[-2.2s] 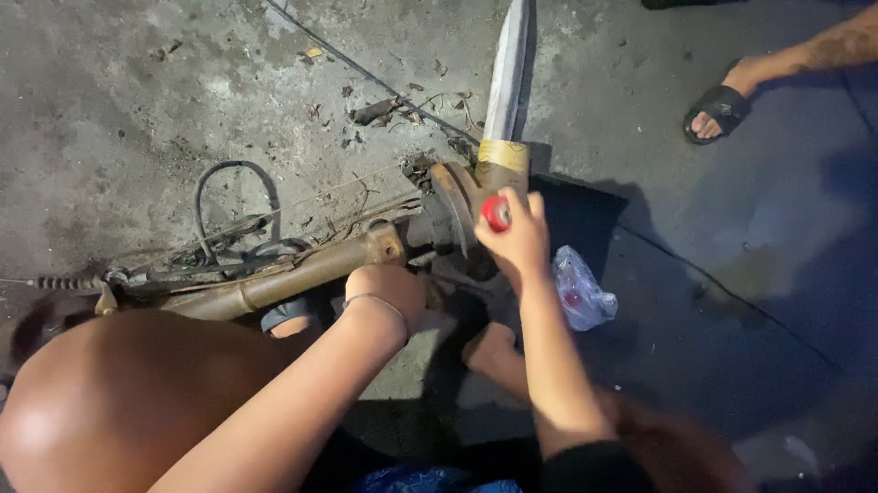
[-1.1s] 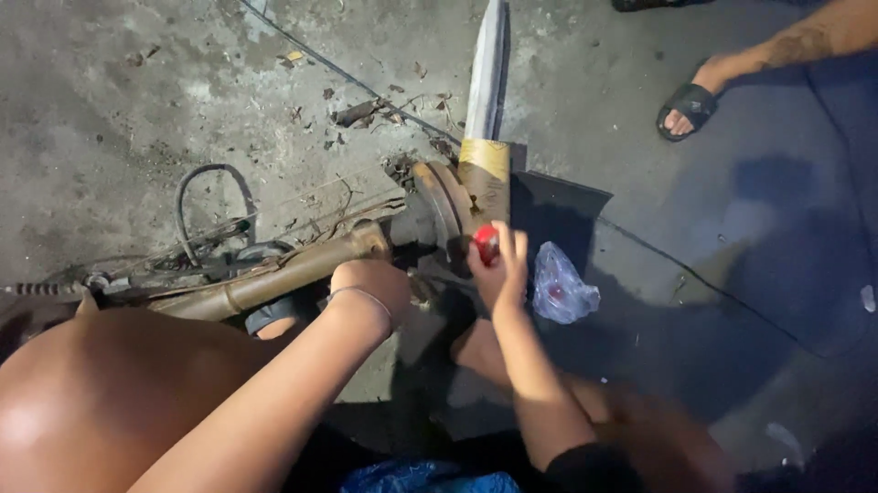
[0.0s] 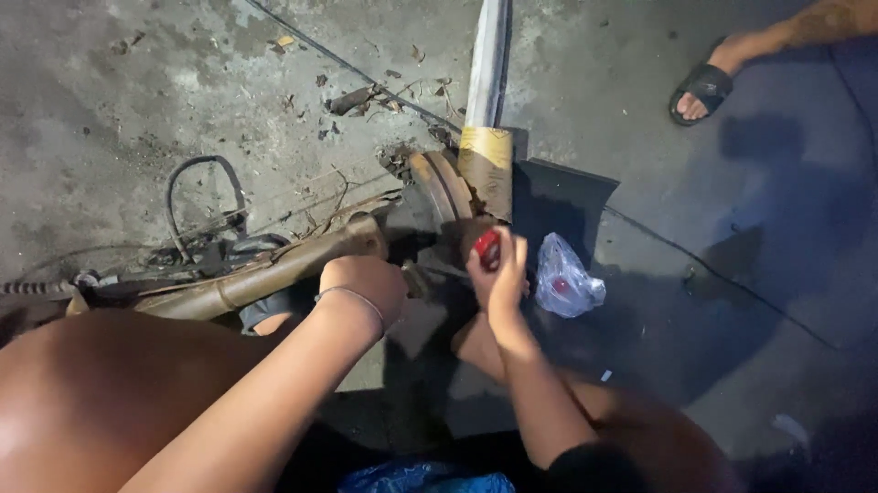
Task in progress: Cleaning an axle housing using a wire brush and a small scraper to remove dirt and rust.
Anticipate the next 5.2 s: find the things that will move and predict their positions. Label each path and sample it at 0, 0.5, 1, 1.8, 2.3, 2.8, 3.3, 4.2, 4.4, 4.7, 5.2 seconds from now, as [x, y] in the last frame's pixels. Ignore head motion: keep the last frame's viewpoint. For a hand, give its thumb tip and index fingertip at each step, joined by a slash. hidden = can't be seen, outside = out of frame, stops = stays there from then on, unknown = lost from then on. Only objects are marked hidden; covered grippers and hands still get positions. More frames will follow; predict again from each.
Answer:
red-topped spray can: [487, 248] [432, 135] [485, 233] [433, 135] [484, 244] [427, 137] [486, 246] [492, 244] [523, 248] [516, 251] [503, 241]
wire brush: [414, 282] [415, 279] [413, 281] [417, 274] [419, 282] [410, 277] [416, 285] [448, 239] [493, 242] [429, 131] [411, 142]
left hand: [382, 290]/[376, 302] [379, 285]/[378, 301] [380, 289]/[377, 301] [382, 277]/[382, 293] [381, 288]/[383, 303] [373, 284]/[371, 299] [376, 288]/[376, 303] [423, 241]/[399, 252] [460, 238]/[432, 244] [410, 169]/[390, 186] [398, 163]/[383, 168]
right hand: [470, 249]/[495, 223] [421, 146]/[433, 132] [466, 239]/[491, 212] [420, 145]/[434, 133] [469, 243]/[491, 219] [417, 140]/[428, 132] [470, 245]/[492, 223] [480, 244]/[498, 222] [508, 250]/[526, 232] [503, 252]/[522, 238] [491, 243]/[508, 228]

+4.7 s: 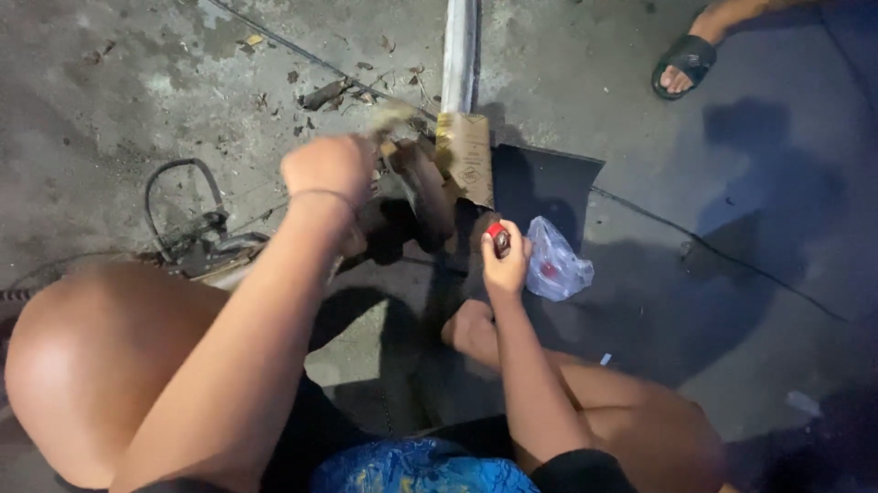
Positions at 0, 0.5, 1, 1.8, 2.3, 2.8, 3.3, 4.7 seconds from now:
red-topped spray can: [498, 238] [483, 229] [483, 231] [483, 232] [483, 232] [488, 238] [508, 236] [468, 225]
wire brush: [390, 120] [378, 134] [405, 141] [397, 142] [392, 147] [444, 252] [447, 229] hidden
left hand: [373, 159]/[357, 178] [366, 156]/[353, 163] [377, 148]/[373, 155] [379, 158]/[374, 162] [392, 173]/[383, 181] [423, 257]/[416, 265] [420, 232]/[411, 241] [368, 286]/[363, 296]
right hand: [486, 240]/[504, 224] [471, 231]/[487, 215] [471, 232]/[487, 214] [472, 233]/[487, 215] [473, 233]/[487, 217] [476, 239]/[494, 224] [495, 234]/[515, 222] [454, 226]/[477, 201]

